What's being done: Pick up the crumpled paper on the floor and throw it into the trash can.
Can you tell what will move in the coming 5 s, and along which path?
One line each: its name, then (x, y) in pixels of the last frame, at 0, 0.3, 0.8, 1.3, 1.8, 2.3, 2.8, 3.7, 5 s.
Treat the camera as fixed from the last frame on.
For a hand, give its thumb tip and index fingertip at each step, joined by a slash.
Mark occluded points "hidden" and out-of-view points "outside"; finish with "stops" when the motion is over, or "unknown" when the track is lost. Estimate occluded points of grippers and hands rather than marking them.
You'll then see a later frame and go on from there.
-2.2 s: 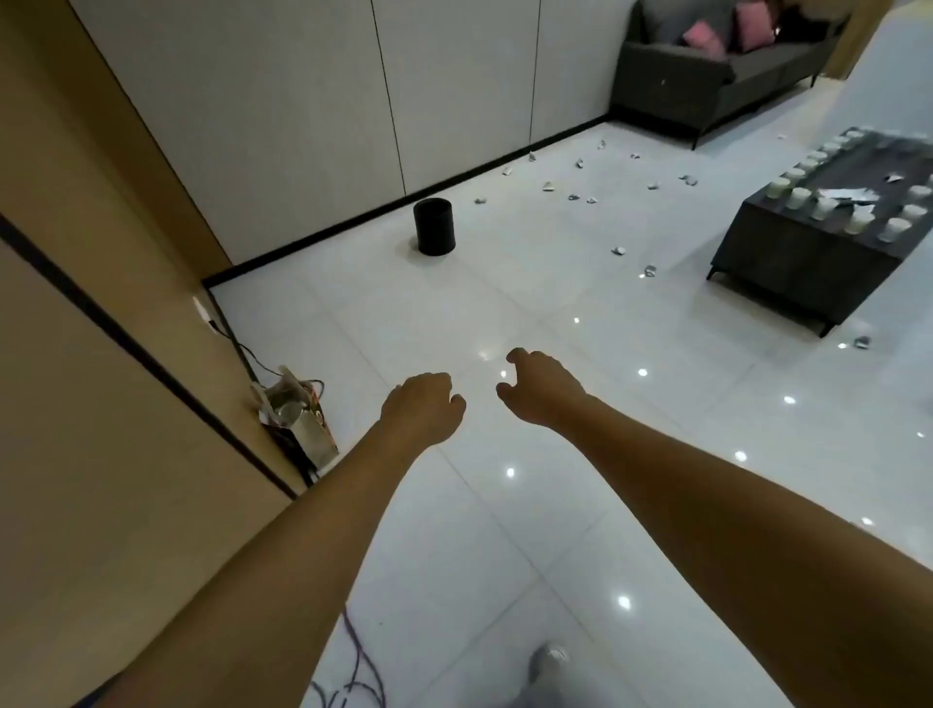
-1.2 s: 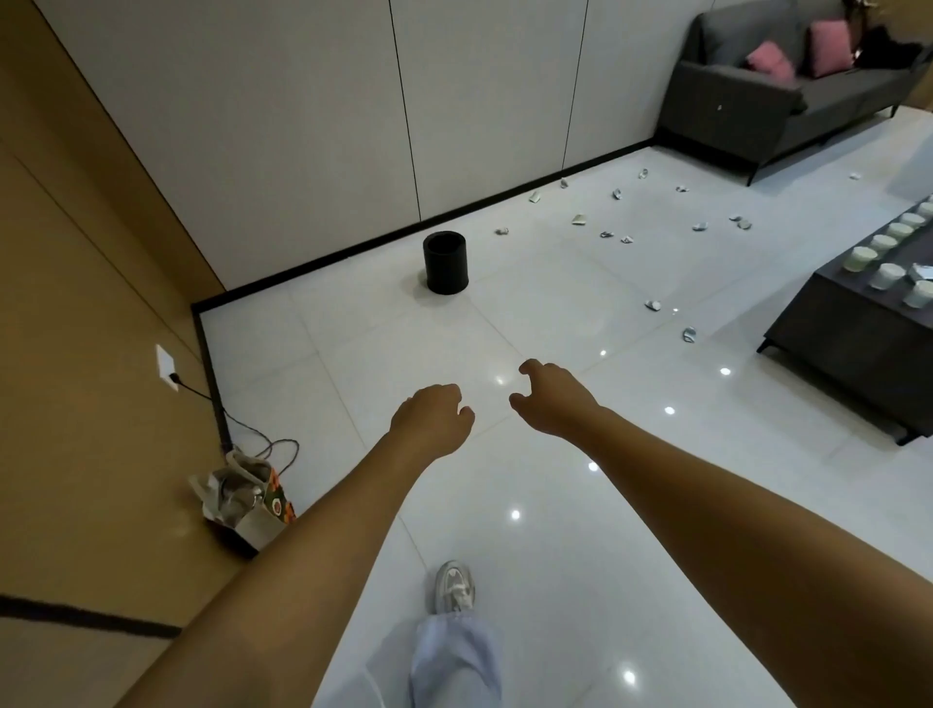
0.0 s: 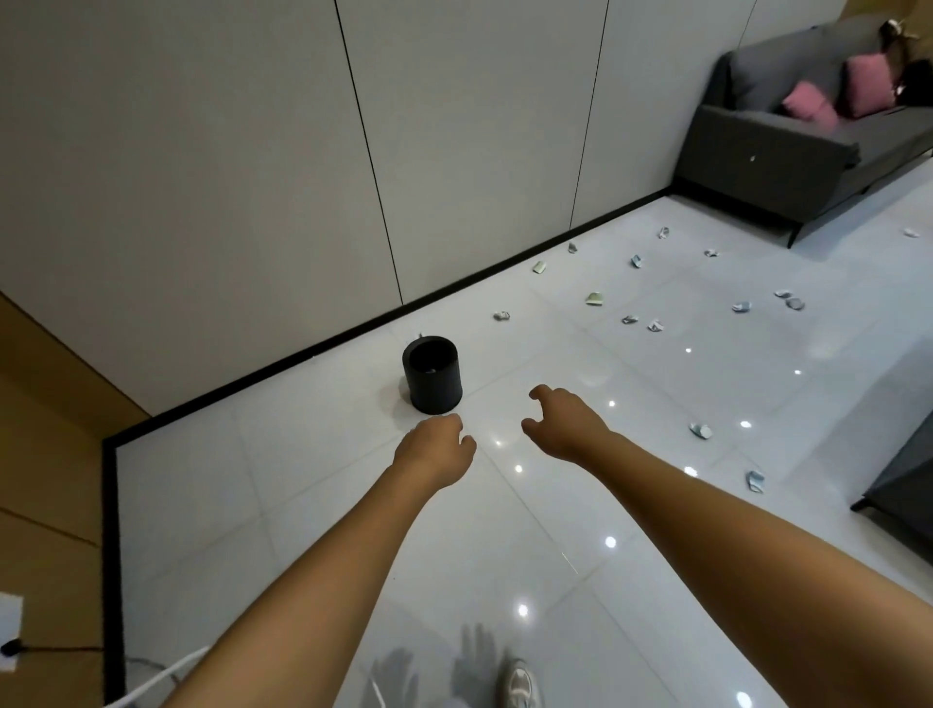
left hand: (465, 430)/(454, 432) (478, 350)/(469, 358) (467, 249)/(463, 256) (467, 213)/(462, 221) (459, 189)/(455, 198) (422, 186)/(418, 195) (421, 204)/(419, 215) (435, 280)/(429, 286) (422, 332)/(418, 342)
right hand: (527, 418)/(535, 390) (522, 345)/(530, 327) (505, 248)/(514, 241) (498, 210)/(502, 206) (486, 182)/(487, 181) (443, 177)/(440, 177) (436, 190)/(428, 194) (435, 271)/(429, 271) (426, 333)/(420, 332)

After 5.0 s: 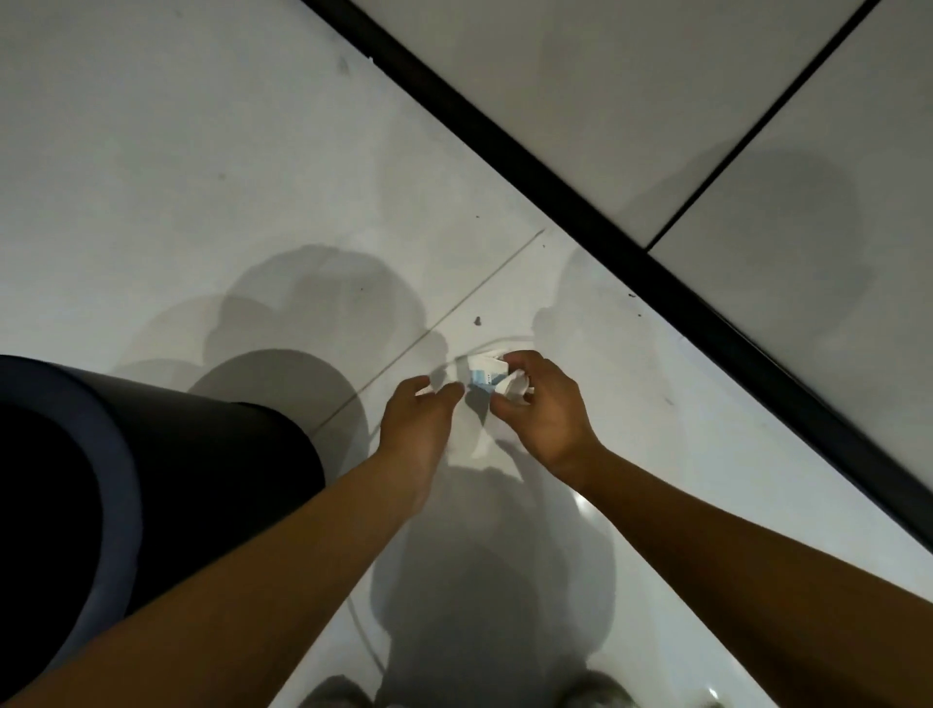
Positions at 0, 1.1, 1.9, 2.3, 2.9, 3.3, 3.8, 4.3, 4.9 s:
crumpled white and blue paper cup: (491, 374) (685, 386) (677, 471) (650, 392) (258, 151) outside hidden hidden hidden
crumpled green paper cup: outside outside outside (735, 620) (413, 237) (46, 218) outside hidden hidden
left hand: (458, 379)/(433, 371) (727, 422)/(688, 365) (711, 508)/(686, 443) (694, 412)/(659, 354) (305, 140)/(264, 119) outside outside outside unknown
right hand: (479, 394)/(495, 362) (698, 488)/(742, 451) outside/(733, 697) (692, 625)/(715, 572) (391, 249)/(419, 194) (38, 223)/(82, 144) outside outside unknown

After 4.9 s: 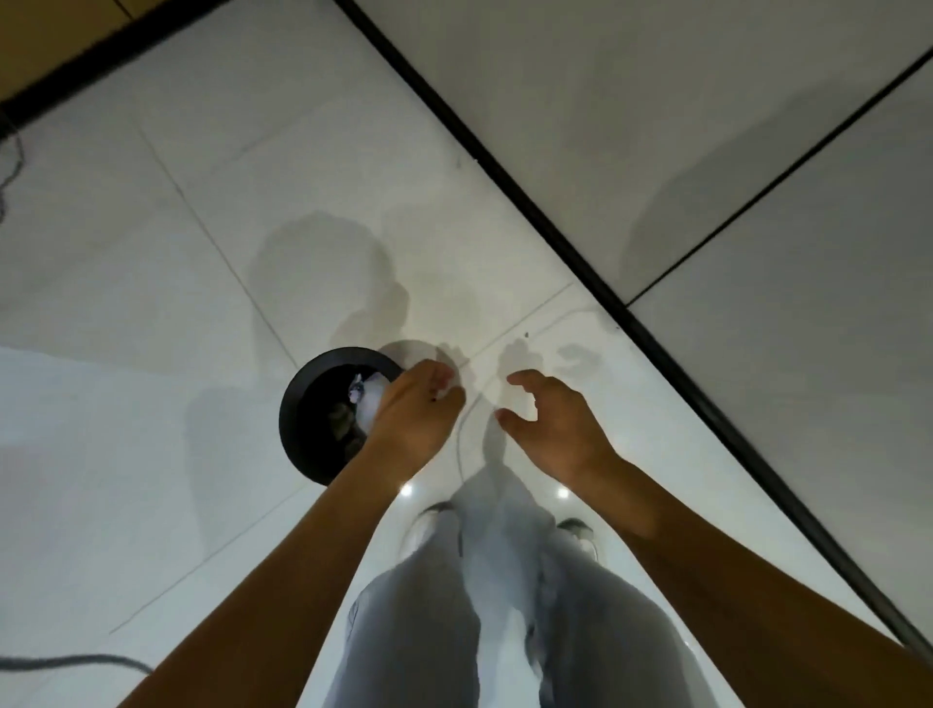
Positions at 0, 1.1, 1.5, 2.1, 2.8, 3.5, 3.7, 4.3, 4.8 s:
crumpled green paper cup: (869, 698) (869, 698) (869, 698) (869, 698) (869, 698) (877, 706) outside outside outside
left hand: (449, 385)/(454, 376) outside outside outside outside (882, 699)/(896, 684) outside outside outside
right hand: (494, 408)/(506, 371) outside outside outside outside (904, 702)/outside outside outside outside

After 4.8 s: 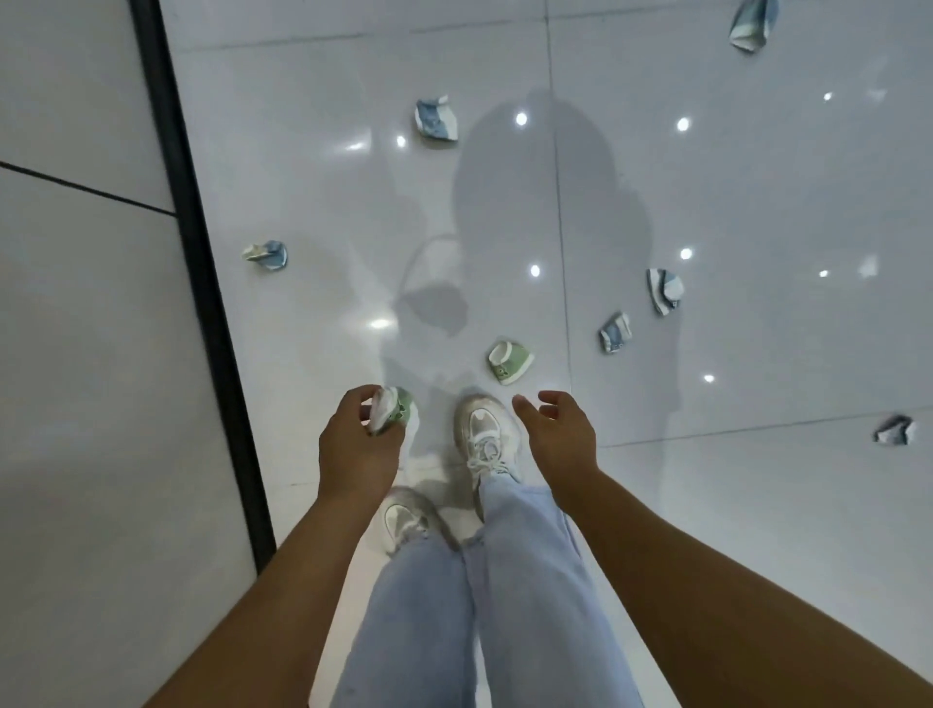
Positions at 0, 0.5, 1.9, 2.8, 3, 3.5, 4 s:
crumpled green paper cup: (389, 409) (416, 326) hidden hidden hidden outside outside
crumpled green paper cup: (509, 361) (509, 357) outside outside outside outside outside
left hand: (397, 414)/(387, 387) (424, 331)/(417, 313) unknown
right hand: (517, 392)/(536, 390) (496, 349)/(530, 341) unknown

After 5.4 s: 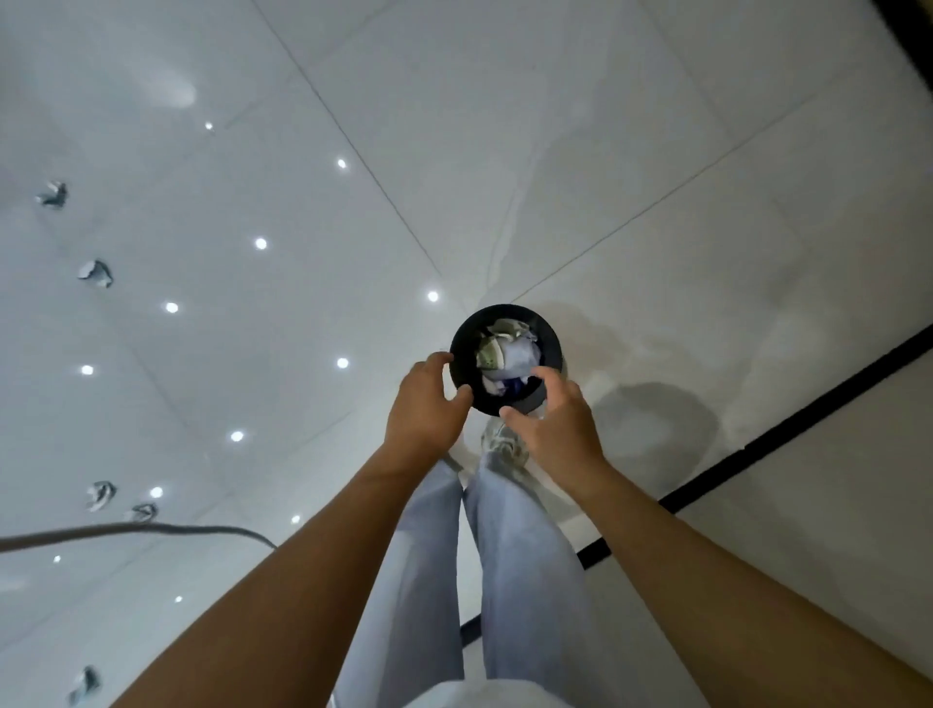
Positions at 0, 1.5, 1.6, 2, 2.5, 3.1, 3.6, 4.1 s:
crumpled blue and white paper cup: (143, 512) (143, 512) (143, 512) (143, 512) (143, 512) (143, 513) (85, 554) (62, 568)
left hand: (466, 381)/(448, 349) outside outside outside outside/(2, 602) (107, 554)/(111, 552) (70, 556)/(73, 552) (63, 566)/(54, 564)
right hand: (503, 405)/(528, 366) outside outside outside (49, 549)/(45, 522) (146, 523)/(132, 508) (90, 566)/(74, 552) (90, 518)/(74, 501)

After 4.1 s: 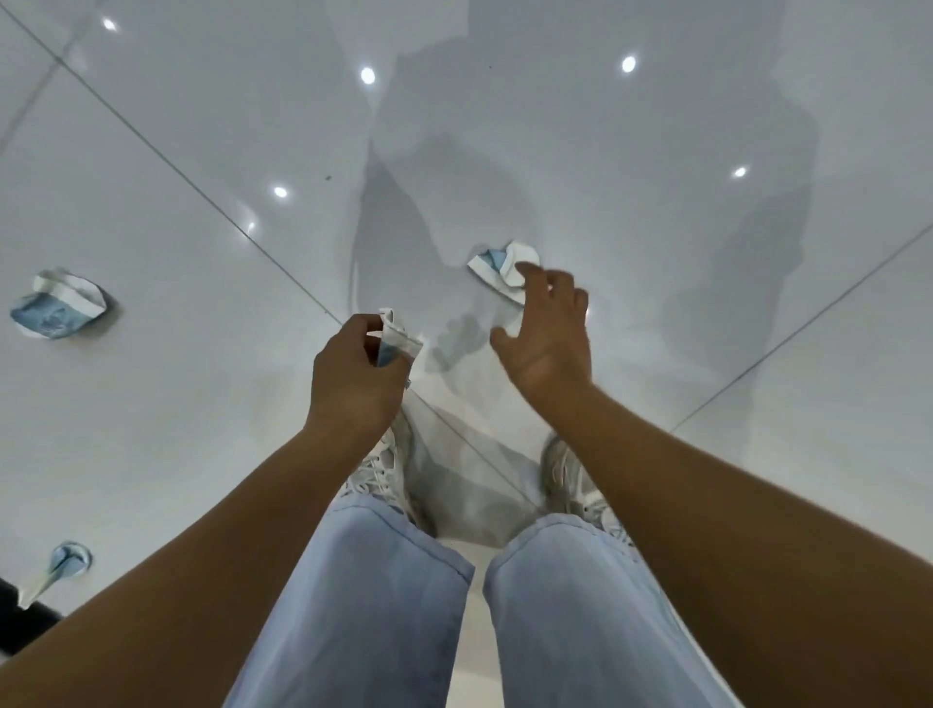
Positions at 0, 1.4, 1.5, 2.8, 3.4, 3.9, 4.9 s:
crumpled blue and white paper cup: (395, 339) hidden hidden hidden hidden outside hidden
crumpled blue and white paper cup: (504, 272) hidden hidden hidden hidden outside hidden

